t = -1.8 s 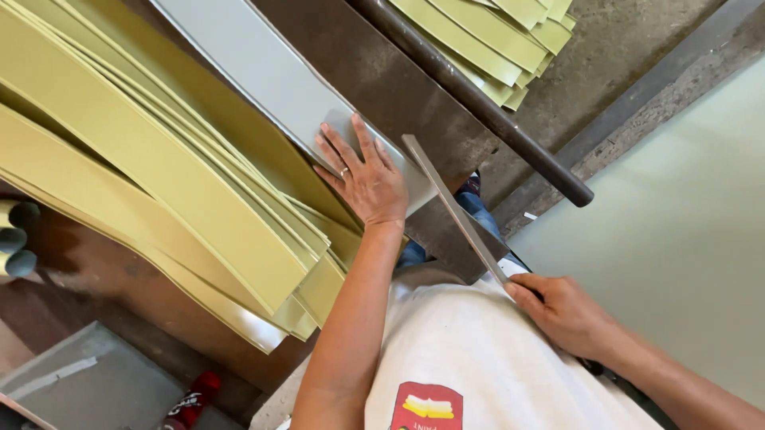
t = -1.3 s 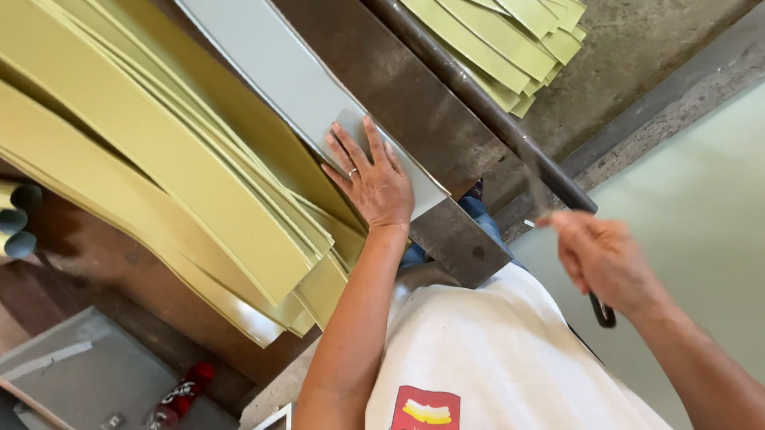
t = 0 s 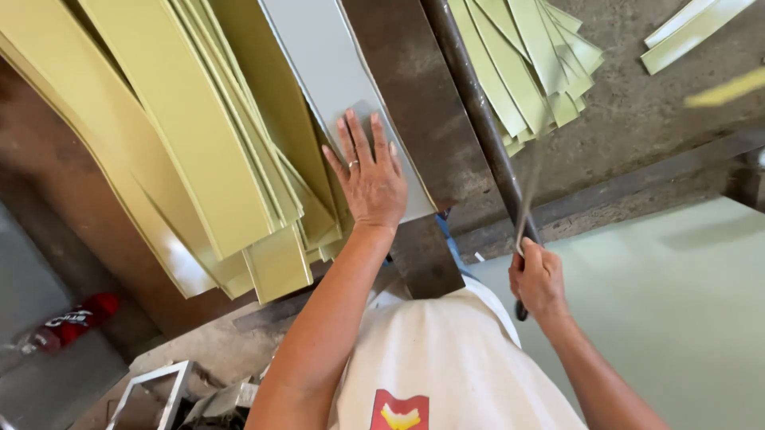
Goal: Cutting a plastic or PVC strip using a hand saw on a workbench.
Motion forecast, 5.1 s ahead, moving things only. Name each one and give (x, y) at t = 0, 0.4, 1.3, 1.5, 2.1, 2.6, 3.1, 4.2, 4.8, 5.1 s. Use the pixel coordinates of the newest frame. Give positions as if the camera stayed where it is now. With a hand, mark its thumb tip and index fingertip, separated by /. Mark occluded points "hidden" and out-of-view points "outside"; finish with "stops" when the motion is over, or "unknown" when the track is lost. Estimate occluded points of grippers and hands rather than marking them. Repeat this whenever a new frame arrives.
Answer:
long curved gray strip: (335, 84) (335, 72) (320, 39) (314, 33) (320, 34) (315, 34) (314, 54) (327, 69) (350, 104) (372, 158)
flat metal bar tool with black handle: (530, 197) (470, 200) (465, 217) (510, 207) (470, 211) (451, 171) (461, 178) (478, 138) (468, 160) (512, 240)
left hand: (391, 148)/(373, 113) (390, 150)/(373, 113) (374, 103)/(362, 62) (376, 117)/(366, 77) (381, 114)/(370, 73) (376, 112)/(358, 77) (372, 117)/(349, 84) (356, 84)/(339, 44) (400, 152)/(384, 116) (386, 185)/(368, 150)
right hand: (520, 246)/(512, 279) (501, 231)/(495, 252) (475, 266)/(484, 275) (521, 255)/(524, 275) (481, 235)/(471, 251) (471, 215)/(479, 251) (474, 218)/(485, 252) (496, 167)/(492, 208) (445, 215)/(477, 231) (482, 307)/(510, 324)

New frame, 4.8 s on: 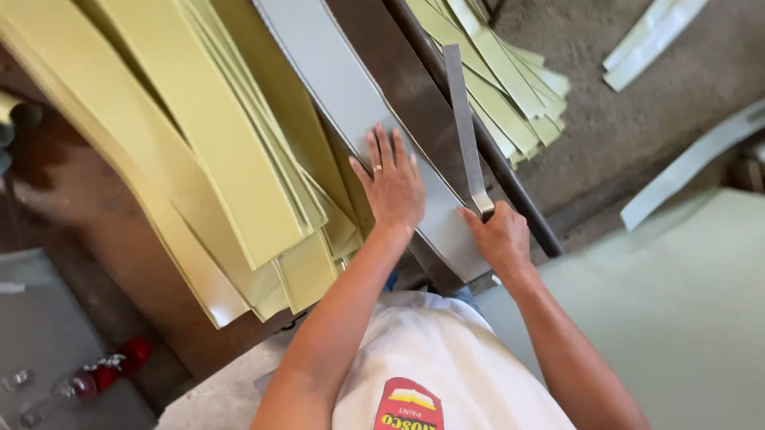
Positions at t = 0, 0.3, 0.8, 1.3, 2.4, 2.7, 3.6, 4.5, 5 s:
long curved gray strip: (365, 125) (389, 167) (387, 154) (385, 158) (375, 155) (378, 158) (383, 171) (413, 214) (409, 207)
flat metal bar tool with black handle: (471, 161) (523, 229) (573, 212) (570, 233) (519, 204) (518, 199) (480, 181) (555, 257) (487, 239)
left hand: (412, 160)/(394, 132) (404, 187)/(385, 159) (421, 178)/(407, 147) (420, 179)/(408, 147) (381, 141)/(368, 112) (378, 132)/(363, 100) (376, 133)/(363, 103) (405, 163)/(397, 133) (404, 165)/(392, 133)
right hand: (459, 212)/(490, 224) (507, 296)/(538, 310) (584, 284)/(593, 309) (565, 283)/(562, 316) (536, 251)/(538, 281) (533, 219)/(527, 248) (475, 246)/(510, 259) (550, 308)/(569, 322) (517, 281)/(525, 310)

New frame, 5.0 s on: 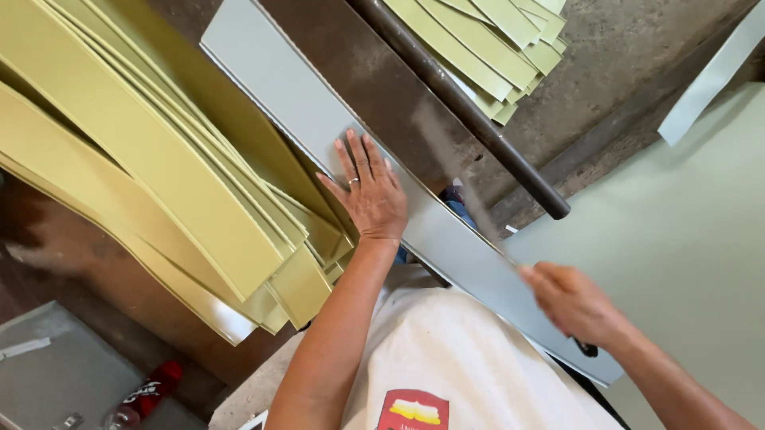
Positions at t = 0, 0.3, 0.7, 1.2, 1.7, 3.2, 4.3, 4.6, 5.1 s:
long curved gray strip: (400, 209) (402, 210) (406, 213) (393, 203) (396, 209) (425, 228) (457, 254) stops
flat metal bar tool with black handle: (490, 227) (480, 226) (478, 223) (446, 229) (504, 150) (490, 184) (453, 212) (496, 158) (407, 169)
left hand: (386, 165)/(365, 134) (390, 169)/(367, 139) (388, 163)/(366, 134) (351, 139)/(329, 108) (353, 139)/(329, 109) (319, 108)/(296, 77) (336, 118)/(311, 89) stops
right hand: (527, 269)/(540, 297) (520, 261)/(540, 292) (506, 264)/(524, 295) (479, 258)/(498, 287) (515, 179)/(520, 226) (479, 248)/(515, 256) (466, 232)/(480, 260) (508, 178)/(516, 209) (437, 205)/(452, 230)

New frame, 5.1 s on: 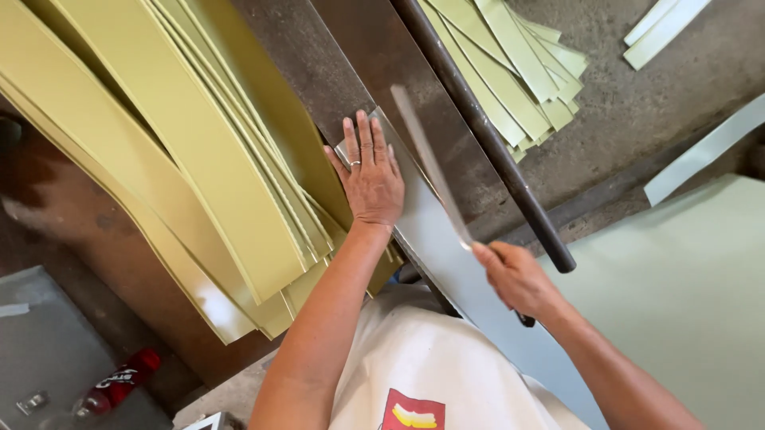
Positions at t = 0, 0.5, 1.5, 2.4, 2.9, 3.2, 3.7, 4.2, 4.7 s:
long curved gray strip: (484, 299) (481, 300) (443, 222) (370, 168) (362, 153) (360, 139) (359, 137) (366, 145) (369, 159)
flat metal bar tool with black handle: (452, 209) (507, 157) (498, 124) (474, 233) (501, 204) (484, 221) (512, 227) (480, 231) (476, 206)
left hand: (390, 149)/(372, 117) (388, 149)/(372, 115) (472, 303)/(470, 288) (391, 214)/(394, 226) (363, 173)/(365, 193) (353, 165)/(361, 184) (356, 157)/(358, 180) (364, 169)/(365, 187) (384, 200)/(387, 213)
right hand: (476, 248)/(486, 275) (498, 231)/(511, 256) (480, 201)/(496, 213) (507, 304)/(514, 306) (525, 303)/(542, 312) (524, 309)/(540, 318) (522, 320)/(539, 326) (507, 302)/(528, 314) (486, 303)/(507, 311)

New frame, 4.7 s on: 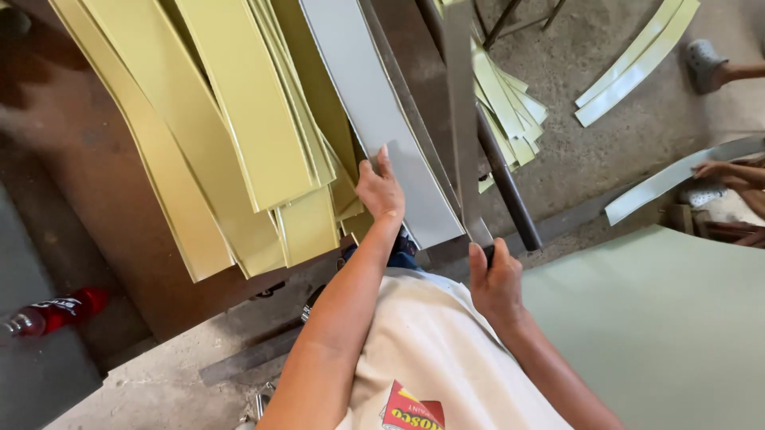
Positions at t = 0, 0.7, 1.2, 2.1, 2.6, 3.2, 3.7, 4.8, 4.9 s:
long curved gray strip: (374, 107) (371, 104) (380, 113) (397, 144) (412, 178) (404, 172) (401, 169) (405, 162) (400, 162)
flat metal bar tool with black handle: (466, 155) (440, 154) (449, 144) (430, 143) (455, 121) (451, 121) (413, 81) (423, 15) (397, 56)
left hand: (381, 148)/(377, 168) (404, 174)/(369, 126) (414, 182)/(379, 133) (413, 175)/(374, 116) (435, 226)/(394, 169) (393, 141)/(350, 46) (391, 145)/(355, 47) (370, 107)/(336, 3) (372, 108)/(338, 5)
right hand: (465, 245)/(481, 260) (456, 214)/(468, 223) (464, 213)/(479, 228) (453, 202)/(471, 215) (469, 208)/(483, 224) (462, 211)/(475, 229) (426, 158)/(446, 173) (417, 93)/(432, 116) (410, 112)/(427, 127)

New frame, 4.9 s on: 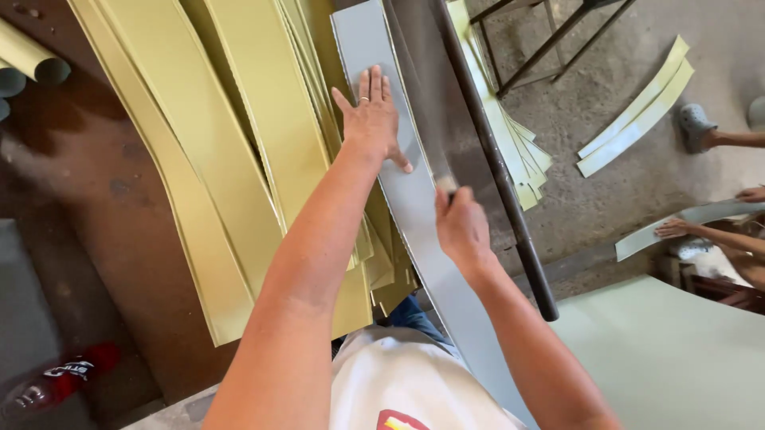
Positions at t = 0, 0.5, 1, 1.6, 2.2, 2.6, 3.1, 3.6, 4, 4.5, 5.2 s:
long curved gray strip: (427, 233) (428, 226) (424, 215) (433, 227) (439, 251) (366, 337) (378, 160) (398, 148) (403, 151) (403, 151) (396, 141)
flat metal bar tool with black handle: (436, 131) (435, 118) (418, 99) (444, 116) (554, 281) (591, 222) (458, 261) (459, 257) (461, 259) (461, 255) (471, 262)
bunch of curved yellow strips: (277, 119) (277, 119) (277, 119) (277, 119) (277, 119) (277, 119) (277, 119) (277, 119) (226, 128) (225, 140) (225, 140)
left hand: (404, 177)/(382, 74) (406, 177)/(383, 77) (407, 177)/(384, 77) (410, 178)/(387, 76) (423, 212)/(438, 146) (355, 323)/(308, 323) (379, 171)/(355, 185) (451, 222)/(407, 179) (303, 189)/(214, 173) (388, 208)/(332, 167) (444, 203)/(428, 170)
right hand: (443, 188)/(458, 203) (442, 172)/(456, 189) (431, 153)/(449, 164) (449, 188)/(464, 199) (524, 335)/(531, 357) (582, 289)/(591, 293) (476, 313)/(490, 319) (476, 316)/(484, 316) (477, 314)/(487, 316) (475, 313)/(482, 313) (485, 316)/(492, 314)

